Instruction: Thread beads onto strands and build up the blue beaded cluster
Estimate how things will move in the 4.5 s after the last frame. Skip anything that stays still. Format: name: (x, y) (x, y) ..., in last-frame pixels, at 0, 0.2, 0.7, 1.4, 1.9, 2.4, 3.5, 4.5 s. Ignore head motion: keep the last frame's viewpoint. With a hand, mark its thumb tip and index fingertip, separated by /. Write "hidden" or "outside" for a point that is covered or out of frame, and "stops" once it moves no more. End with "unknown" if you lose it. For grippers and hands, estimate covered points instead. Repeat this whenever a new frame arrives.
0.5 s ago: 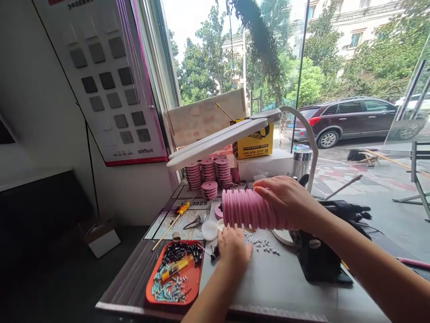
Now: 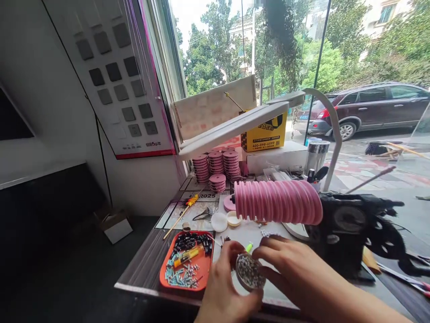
small round dish of pale beads: (249, 271) (247, 282) (244, 273) (246, 269) (249, 260) (250, 237) (247, 241) (249, 235)
left hand: (254, 287)/(247, 256) (254, 301)/(245, 261) (251, 292)/(241, 254) (253, 283)/(243, 249) (254, 278)/(244, 244) (257, 254)/(244, 224) (256, 256)/(241, 226) (257, 252)/(242, 222)
right hand: (262, 268)/(259, 275) (256, 276)/(256, 280) (249, 268)/(252, 277) (247, 261)/(252, 272) (249, 239)/(255, 253) (234, 191)/(235, 193) (246, 219)/(244, 225) (242, 187)/(241, 191)

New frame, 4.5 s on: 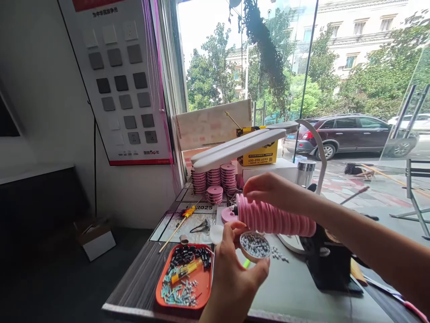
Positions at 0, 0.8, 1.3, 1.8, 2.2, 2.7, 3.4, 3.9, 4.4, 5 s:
left hand: (264, 260)/(248, 231) (263, 258)/(249, 230) (266, 259)/(254, 232) (266, 259)/(252, 229) (268, 259)/(252, 230) (268, 258)/(251, 228) (267, 257)/(250, 228) (273, 257)/(259, 230) (271, 255)/(256, 226) (269, 255)/(253, 226)
right hand: (248, 198)/(247, 202) (247, 202)/(246, 207) (263, 245)/(260, 255) (259, 235)/(259, 245) (256, 219)/(265, 227) (255, 199)/(263, 207) (257, 208)/(258, 212) (268, 240)/(263, 249) (268, 237)/(269, 242) (260, 202)/(263, 208)

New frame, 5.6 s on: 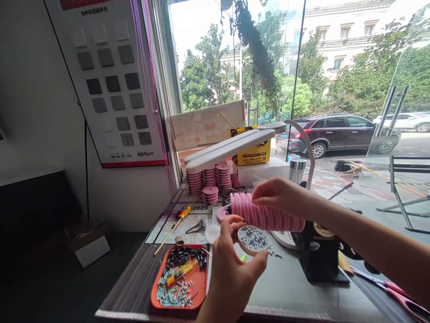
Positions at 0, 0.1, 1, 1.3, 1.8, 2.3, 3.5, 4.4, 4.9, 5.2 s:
left hand: (261, 250)/(246, 225) (262, 250)/(245, 225) (264, 252)/(251, 225) (264, 254)/(249, 224) (265, 251)/(248, 224) (265, 249)/(247, 222) (267, 252)/(250, 223) (268, 249)/(250, 222) (270, 252)/(256, 225) (269, 251)/(256, 225)
right hand: (253, 202)/(255, 208) (253, 203)/(255, 208) (260, 239)/(256, 249) (260, 227)/(259, 237) (260, 202)/(264, 206) (260, 204)/(265, 208) (264, 226)/(264, 233) (267, 202)/(271, 207) (271, 243)/(263, 243) (268, 238)/(262, 246)

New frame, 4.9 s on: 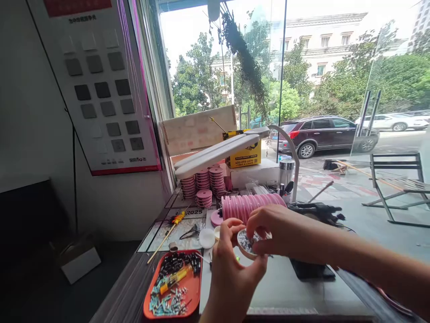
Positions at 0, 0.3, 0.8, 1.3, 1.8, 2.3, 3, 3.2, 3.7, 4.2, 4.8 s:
small round dish of pale beads: (250, 243) (250, 244) (252, 241) (252, 240) (252, 239) (254, 243) (257, 242) (257, 240) (258, 239) (258, 239) (257, 243)
left hand: (259, 255)/(246, 228) (258, 253)/(246, 228) (259, 253)/(245, 226) (259, 250)/(244, 225) (260, 250)/(243, 225) (264, 253)/(249, 226) (265, 253)/(249, 226) (264, 251)/(248, 225) (266, 249)/(249, 225) (266, 250)/(248, 224) (269, 252)/(255, 227)
right hand: (259, 245)/(253, 246) (257, 241)/(252, 249) (257, 222)/(261, 228) (263, 202)/(269, 207) (265, 203)/(270, 208) (261, 245)/(258, 247) (265, 209)/(270, 217) (272, 202)/(275, 207) (274, 202)/(273, 206) (273, 203)/(272, 207) (263, 241)/(261, 249)

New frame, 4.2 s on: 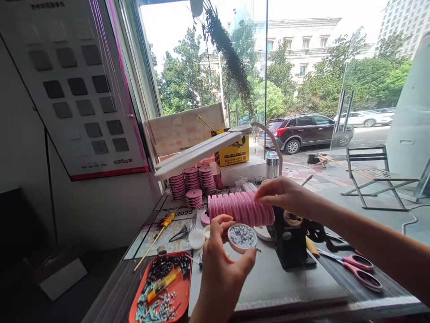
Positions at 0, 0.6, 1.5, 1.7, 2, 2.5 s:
small round dish of pale beads: (242, 238) (241, 242) (243, 236) (242, 236) (242, 236) (253, 269)
left hand: (250, 248)/(233, 223) (252, 250)/(240, 226) (251, 246)/(233, 222) (252, 246)/(232, 222) (252, 245)/(233, 222) (249, 283)/(246, 257)
right hand: (256, 201)/(256, 205) (247, 239)/(245, 248) (265, 199)/(264, 201) (266, 200)/(265, 201) (267, 201)/(265, 202) (269, 193)/(264, 196)

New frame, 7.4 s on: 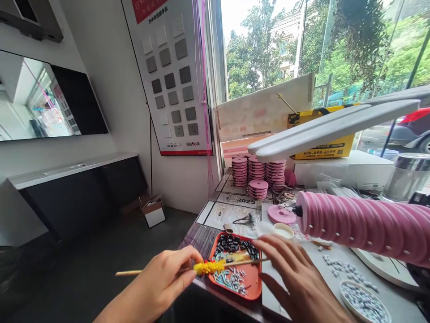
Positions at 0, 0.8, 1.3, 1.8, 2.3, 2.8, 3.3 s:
wooden skewer with yellow pieces: (193, 268) (218, 261) (221, 245) (233, 229) (226, 235) (219, 235) (219, 236)
row of pink spools on a spindle: (370, 225) (370, 225) (364, 219) (373, 220) stops
left hand: (195, 273)/(201, 275) (252, 265)/(256, 266) (260, 249)/(257, 259) (279, 229)/(286, 230) (271, 233)/(282, 230) (263, 232)/(271, 233) (268, 233)/(274, 236)
right hand: (265, 265)/(254, 248) (272, 273)/(272, 279) (343, 212)/(326, 202) (312, 235)/(302, 240) (291, 240)/(277, 241) (344, 213)/(327, 198) (316, 195)/(314, 188)

